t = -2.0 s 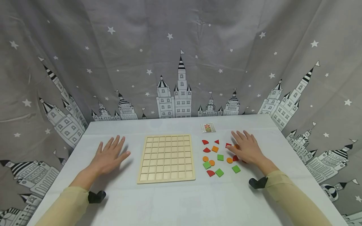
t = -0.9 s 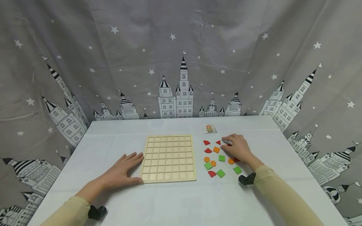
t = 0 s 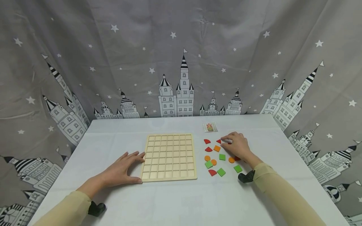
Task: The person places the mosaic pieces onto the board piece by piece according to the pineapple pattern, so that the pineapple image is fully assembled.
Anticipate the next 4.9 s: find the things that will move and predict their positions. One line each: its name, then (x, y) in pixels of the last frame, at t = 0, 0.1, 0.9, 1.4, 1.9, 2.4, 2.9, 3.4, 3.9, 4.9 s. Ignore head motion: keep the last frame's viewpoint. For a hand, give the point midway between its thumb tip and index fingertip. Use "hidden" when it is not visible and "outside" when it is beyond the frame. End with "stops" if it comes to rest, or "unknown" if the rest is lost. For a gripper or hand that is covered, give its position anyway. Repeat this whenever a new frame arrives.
red triangle tile: (219, 141) (219, 141) (219, 141) (218, 141) (219, 141) (217, 141) (187, 139) (171, 142) stops
right hand: (215, 142) (215, 142) (213, 141) (213, 141) (213, 141) (210, 141) (181, 140) (165, 141) stops

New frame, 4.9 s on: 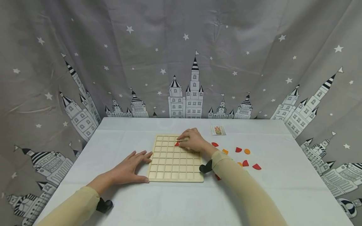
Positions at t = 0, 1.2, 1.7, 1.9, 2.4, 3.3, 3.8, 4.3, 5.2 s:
right hand: (172, 141) (227, 134) (238, 144) (241, 148) (244, 151) (220, 152) stops

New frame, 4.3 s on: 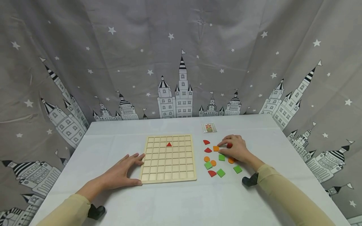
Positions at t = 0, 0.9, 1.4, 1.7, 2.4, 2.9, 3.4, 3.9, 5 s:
orange square tile: (216, 148) (215, 148) (215, 148) (209, 144) (175, 145) (170, 149) stops
right hand: (212, 148) (211, 148) (211, 148) (204, 145) (171, 145) (165, 148) (165, 148) (165, 149) (202, 139)

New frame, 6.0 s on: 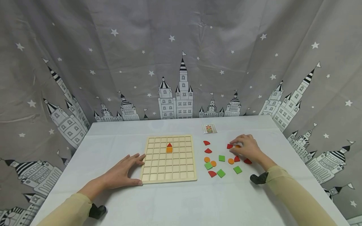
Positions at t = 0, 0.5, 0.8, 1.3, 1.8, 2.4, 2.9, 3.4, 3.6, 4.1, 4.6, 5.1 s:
red quarter-circle tile: (230, 146) (229, 146) (229, 146) (229, 146) (229, 146) (228, 146) (228, 146) (228, 147) (226, 146) (202, 145) (184, 146) (178, 148)
right hand: (223, 147) (220, 147) (220, 147) (220, 147) (220, 147) (219, 147) (220, 148) (220, 148) (218, 147) (195, 146) (176, 147) (169, 149)

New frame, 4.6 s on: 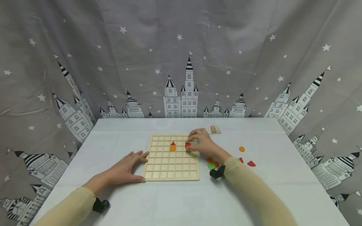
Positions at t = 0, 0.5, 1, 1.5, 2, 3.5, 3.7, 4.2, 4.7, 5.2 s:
red quarter-circle tile: (188, 145) (181, 147) stops
right hand: (180, 146) (173, 148) (172, 148) (172, 148) (171, 148) (204, 143) (203, 143) (203, 145) (203, 142) (205, 145)

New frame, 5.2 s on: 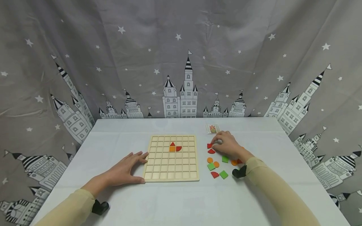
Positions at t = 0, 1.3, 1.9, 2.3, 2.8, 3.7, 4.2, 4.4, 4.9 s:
red quarter-circle tile: (210, 146) (209, 146) (209, 147) (209, 147) (188, 144) (167, 148) stops
right hand: (205, 145) (204, 147) (204, 147) (203, 147) (182, 144) (161, 149) stops

